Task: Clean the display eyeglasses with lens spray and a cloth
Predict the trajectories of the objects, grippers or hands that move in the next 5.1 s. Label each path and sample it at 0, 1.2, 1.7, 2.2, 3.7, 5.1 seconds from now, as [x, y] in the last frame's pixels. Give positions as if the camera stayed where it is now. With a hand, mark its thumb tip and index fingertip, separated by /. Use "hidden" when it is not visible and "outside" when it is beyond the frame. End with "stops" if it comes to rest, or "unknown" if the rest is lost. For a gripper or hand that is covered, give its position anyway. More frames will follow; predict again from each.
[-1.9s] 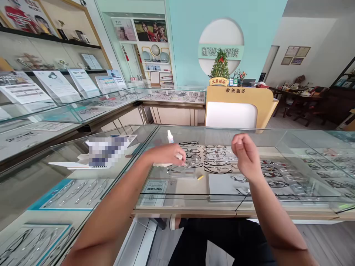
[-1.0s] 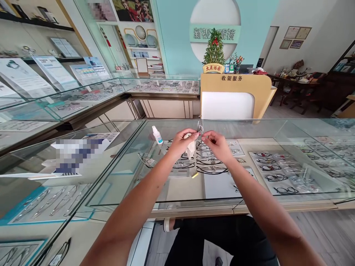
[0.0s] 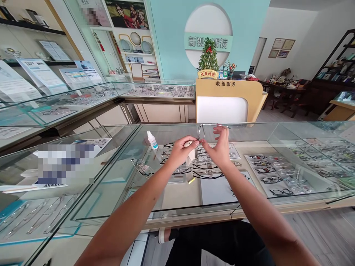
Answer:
gray round-framed eyeglasses: [201, 135] [196, 136] [208, 131] [214, 128] [211, 130] [200, 137]
beige cleaning cloth: [191, 152] [189, 154] [191, 155] [209, 165] stops
small white spray bottle: [152, 140] [152, 140] [152, 140] [152, 140] [157, 128] [184, 146]
left hand: [200, 142]/[198, 144] [197, 138]/[194, 139] [197, 145]/[198, 137] [208, 161]/[207, 153] [164, 130]/[162, 126] [190, 134]/[187, 149]
right hand: [203, 140]/[212, 130] [196, 147]/[195, 139] [204, 139]/[203, 135] [209, 135]/[209, 132] [207, 137]/[205, 135] [201, 142]/[194, 142]

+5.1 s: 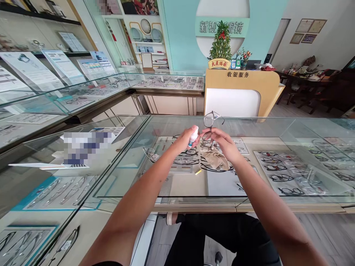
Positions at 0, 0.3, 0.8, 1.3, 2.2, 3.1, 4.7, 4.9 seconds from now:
gray round-framed eyeglasses: [210, 129] [212, 127] [217, 124] [219, 123] [223, 121] [219, 124] [207, 134] [205, 135]
beige cleaning cloth: [214, 159] [214, 159] [214, 159] [214, 159] [214, 159] [208, 145] [203, 130] [204, 131]
small white spray bottle: [193, 137] [196, 138] [171, 121] [163, 125] [163, 130] stops
left hand: [199, 125]/[196, 141] [201, 130]/[196, 145] [178, 123]/[174, 120] [165, 130]/[163, 125] [201, 137]/[203, 135] [201, 128]/[199, 132] [203, 126]/[202, 131] [204, 126]/[201, 137]
right hand: [210, 134]/[203, 134] [213, 131]/[205, 130] [218, 130]/[211, 126] [220, 129]/[213, 125] [222, 127]/[216, 126] [220, 130]/[213, 128] [206, 137]/[203, 145] [206, 137]/[204, 146]

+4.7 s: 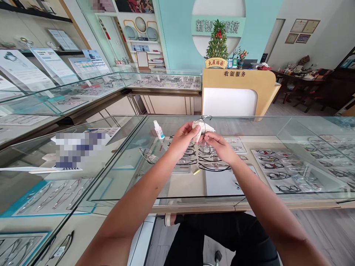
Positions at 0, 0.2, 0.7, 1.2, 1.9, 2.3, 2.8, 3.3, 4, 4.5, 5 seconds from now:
left hand: [200, 126]/[199, 131] [201, 126]/[198, 137] [203, 132]/[203, 129] [202, 126]/[204, 129] [205, 130]/[204, 132] [206, 132]/[203, 130] [204, 130]/[200, 127] [198, 124]/[198, 129] [206, 134]/[201, 134] [207, 132]/[201, 134] [200, 124]/[200, 132]

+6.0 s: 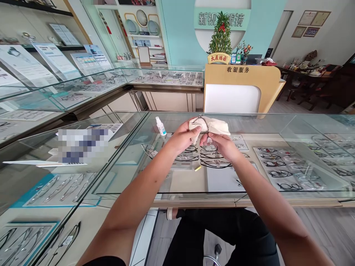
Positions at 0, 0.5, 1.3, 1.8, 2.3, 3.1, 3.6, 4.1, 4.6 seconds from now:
gray round-framed eyeglasses: [206, 133] [202, 134] [217, 121] [212, 125] [209, 128] [213, 125] stops
beige cleaning cloth: [207, 126] [205, 131] [210, 136] [209, 138] [209, 141] [211, 140] [214, 142] stops
left hand: [206, 128]/[205, 125] [198, 119]/[199, 129] [209, 128]/[215, 133] [209, 130]/[211, 136] [214, 136]/[214, 137] [220, 140]/[215, 137] [210, 130]/[212, 134] [219, 139]/[213, 138] [212, 131]/[213, 135]
right hand: [207, 132]/[204, 143] [202, 136]/[198, 145] [219, 123]/[209, 125] [214, 127]/[203, 127] [211, 130]/[201, 131] [214, 126]/[203, 126] stops

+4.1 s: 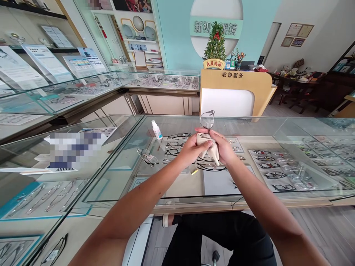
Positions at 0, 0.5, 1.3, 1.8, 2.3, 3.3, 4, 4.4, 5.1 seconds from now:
gray round-framed eyeglasses: [209, 130] [210, 130] [210, 130] [211, 129] [209, 129] [209, 129] [220, 121] [213, 127] [209, 131]
beige cleaning cloth: [208, 146] [210, 146] [209, 148] [210, 144] [210, 146] [210, 145] [189, 136] [179, 129] [185, 134]
left hand: [215, 142]/[209, 142] [208, 135]/[209, 138] [212, 139]/[211, 139] [214, 144]/[212, 137] [209, 136]/[209, 138] [207, 133]/[209, 136] [190, 122]/[189, 124] [193, 127]/[188, 127] [204, 137]/[196, 119]
right hand: [209, 131]/[198, 130] [210, 129]/[199, 131] [209, 131]/[200, 133] [212, 129]/[201, 131] [210, 131]/[199, 132] [210, 131]/[205, 133] [223, 123]/[218, 125] [216, 127]/[214, 133] [219, 124]/[211, 132]

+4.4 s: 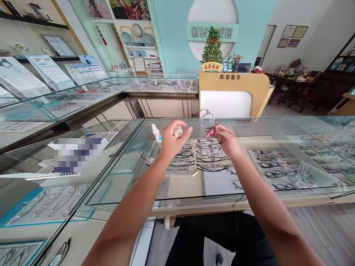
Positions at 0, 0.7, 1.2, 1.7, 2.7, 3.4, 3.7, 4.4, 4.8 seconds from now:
gray round-framed eyeglasses: [211, 129] [207, 132] [207, 82] [191, 78] [198, 72] [197, 72] [196, 69] stops
beige cleaning cloth: [178, 132] [184, 136] [158, 96] [146, 95] [158, 96] [160, 99] stops
left hand: [192, 129]/[187, 129] [203, 138]/[195, 121] [202, 98]/[163, 55] [191, 102]/[144, 64] [190, 94]/[156, 59] [193, 95]/[153, 60] [189, 91]/[149, 55] [185, 88]/[147, 55] [185, 90]/[147, 59]
right hand: [214, 128]/[212, 134] [216, 125]/[209, 133] [309, 48]/[267, 72] [203, 109]/[222, 62] [212, 92]/[227, 58] [212, 91]/[228, 56] [211, 89]/[233, 54] [211, 89]/[232, 46] [210, 90]/[226, 56]

